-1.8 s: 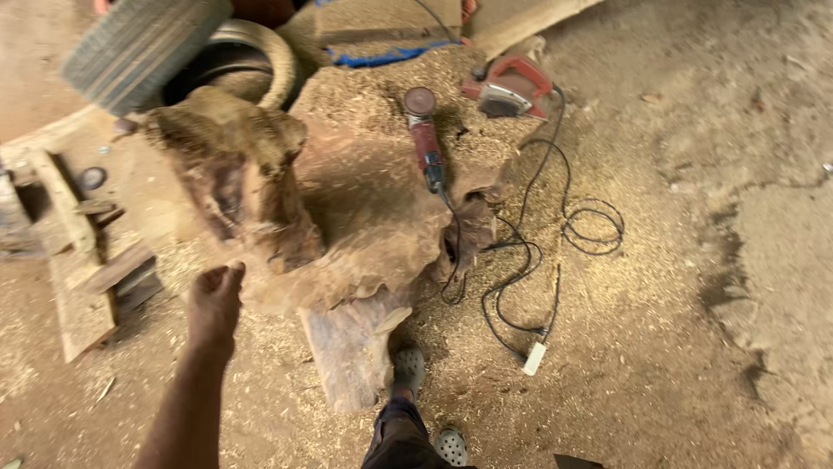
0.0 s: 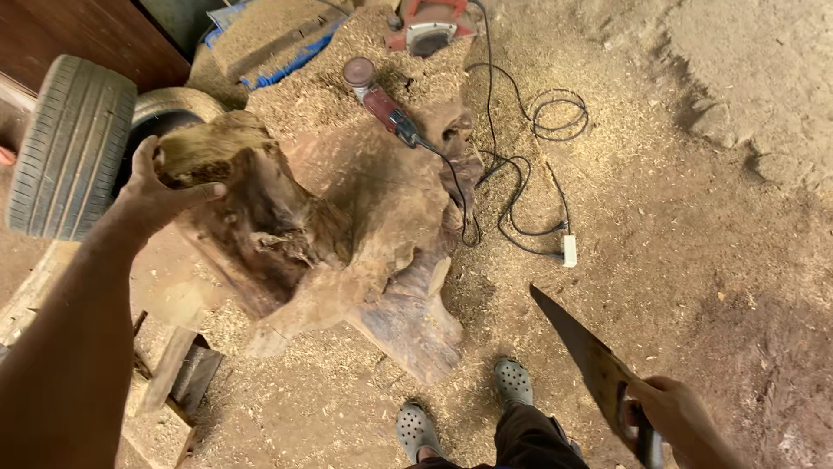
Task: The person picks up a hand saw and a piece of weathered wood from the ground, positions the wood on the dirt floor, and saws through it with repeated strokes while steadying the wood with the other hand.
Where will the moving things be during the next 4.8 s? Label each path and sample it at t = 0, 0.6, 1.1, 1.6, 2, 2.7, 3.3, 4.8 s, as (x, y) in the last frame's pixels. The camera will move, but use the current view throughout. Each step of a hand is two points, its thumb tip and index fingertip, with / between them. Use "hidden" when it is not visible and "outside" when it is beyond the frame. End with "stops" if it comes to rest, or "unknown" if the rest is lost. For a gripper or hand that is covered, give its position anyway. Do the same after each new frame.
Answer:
hand saw with wooden handle: hidden (512, 274) (325, 265) (298, 273) (290, 270) (240, 276) (245, 278) (239, 287)
weathered forked chunk of wood: (254, 215) (269, 228) (256, 220) (243, 211) (244, 202) (245, 199) (246, 199) (253, 201)
left hand: (221, 193)/(153, 141) (225, 171)/(152, 161) (188, 211)/(189, 201) (195, 209)/(192, 195) (198, 207)/(193, 194) (189, 198)/(200, 199) (184, 156)/(190, 177) (217, 167)/(212, 164)

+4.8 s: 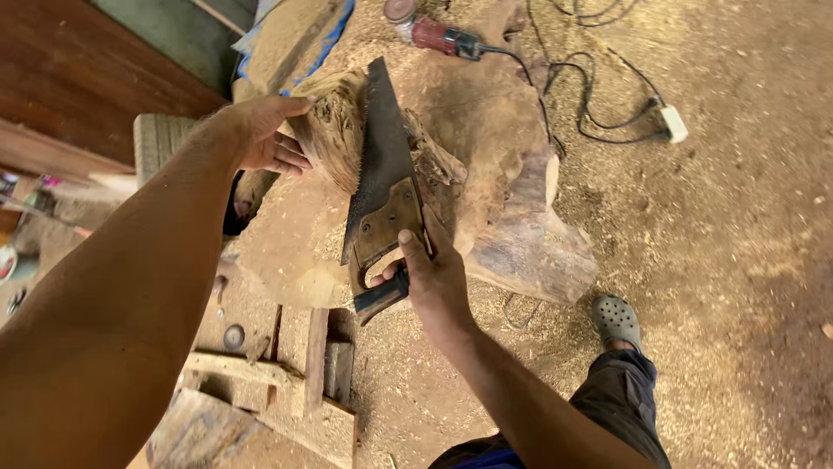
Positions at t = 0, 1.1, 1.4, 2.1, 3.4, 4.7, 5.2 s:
hand saw with wooden handle: (383, 195) (389, 202) (389, 201) (449, 188) (399, 218) (402, 203) (397, 202)
weathered forked chunk of wood: (349, 141) (356, 139) (353, 139) (375, 159) (359, 153) (355, 149) (354, 148)
left hand: (313, 100)/(300, 117) (315, 97)/(302, 115) (320, 98)/(296, 114) (335, 101)/(327, 110) (347, 88)/(354, 82) (344, 80)/(336, 85) (344, 79)/(338, 92)
right hand: (405, 230)/(399, 217) (414, 224)/(407, 205) (413, 222)/(404, 206) (467, 212)/(465, 187) (444, 233)/(430, 248) (439, 231)/(438, 196) (435, 231)/(438, 200)

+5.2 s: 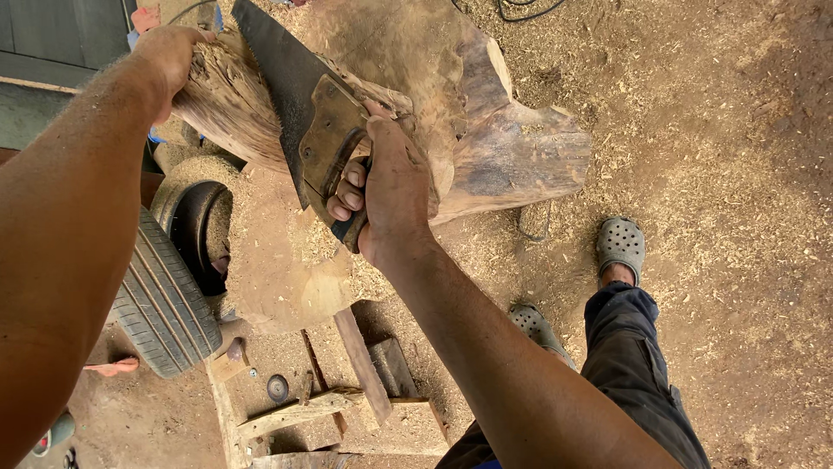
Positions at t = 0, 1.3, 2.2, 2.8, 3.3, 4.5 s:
hand saw with wooden handle: (316, 120) (311, 116) (317, 130) (311, 117) (304, 98) hidden
weathered forked chunk of wood: (258, 111) (254, 103) (255, 100) (253, 102) (251, 96) (284, 105)
left hand: (195, 25)/(206, 54) (200, 20)/(204, 35) (200, 20)/(202, 35) (203, 16)/(215, 29) (199, 10)/(210, 26) (321, 100)/(253, 155)
right hand: (373, 127)/(364, 100) (369, 123)/(359, 104) (373, 122)/(363, 122) (366, 111)/(358, 123) (353, 86)/(341, 109) outside

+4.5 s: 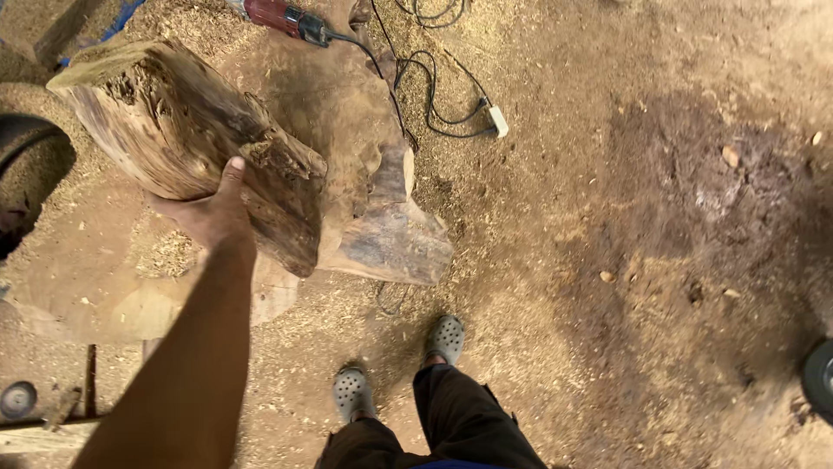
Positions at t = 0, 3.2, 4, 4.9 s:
hand saw with wooden handle: hidden (523, 187) (480, 164) hidden
weathered forked chunk of wood: (202, 146) (214, 257) (199, 250) (243, 225)
left hand: (243, 160)/(141, 175) (196, 372)/(247, 332) (153, 340)/(192, 339) (266, 296)/(293, 322)
right hand: (593, 418)/(589, 420) (530, 163)/(538, 161) (470, 137)/(481, 134) unknown

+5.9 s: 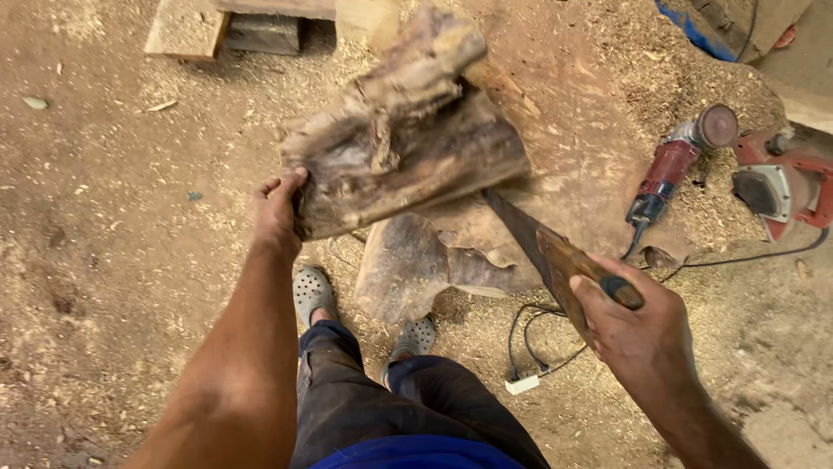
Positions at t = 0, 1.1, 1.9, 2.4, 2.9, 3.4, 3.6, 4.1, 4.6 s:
hand saw with wooden handle: (557, 261) outside outside outside outside outside (11, 132) (40, 117) (75, 126)
weathered forked chunk of wood: (401, 137) (414, 146) (408, 162) (396, 183) (363, 183) (364, 184) (363, 185) (374, 187) (375, 189)
left hand: (308, 160)/(290, 170) (325, 190)/(328, 211) (328, 213)/(311, 223) (253, 242)/(271, 218) (257, 158)/(289, 198) (297, 154)/(326, 199) (294, 159)/(322, 197) (334, 211)/(375, 238) (329, 228)/(376, 251)
right hand: (576, 283)/(588, 261) outside outside outside outside outside outside outside (17, 64)/(21, 73)

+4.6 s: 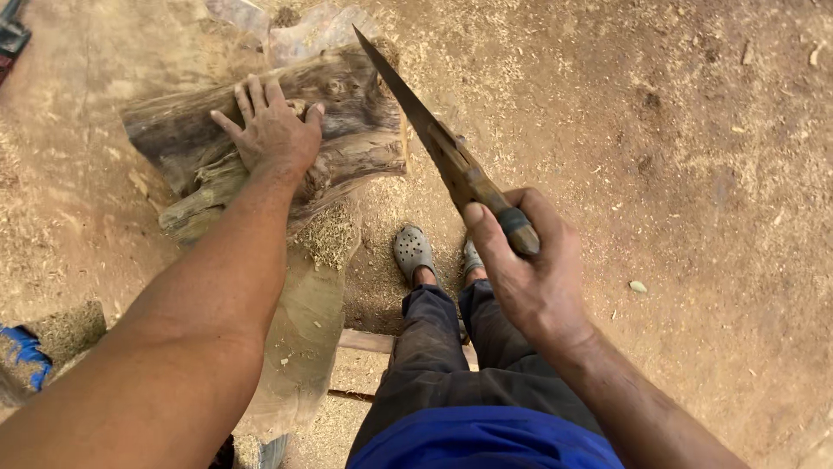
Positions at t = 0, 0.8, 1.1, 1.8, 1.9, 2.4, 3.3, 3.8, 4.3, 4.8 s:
hand saw with wooden handle: (449, 156) (386, 124) (366, 85) (371, 93) (396, 142) (376, 128) (339, 46) (339, 47) (335, 42) (330, 32)
right hand: (478, 212)/(492, 219) (408, 169)/(427, 182) (383, 124)/(398, 95) (388, 138)/(397, 105) (420, 190)/(428, 153) (391, 170)/(406, 133) (360, 84)/(368, 61) (365, 91)/(370, 66) (346, 71)/(356, 46) (344, 63)/(351, 43)

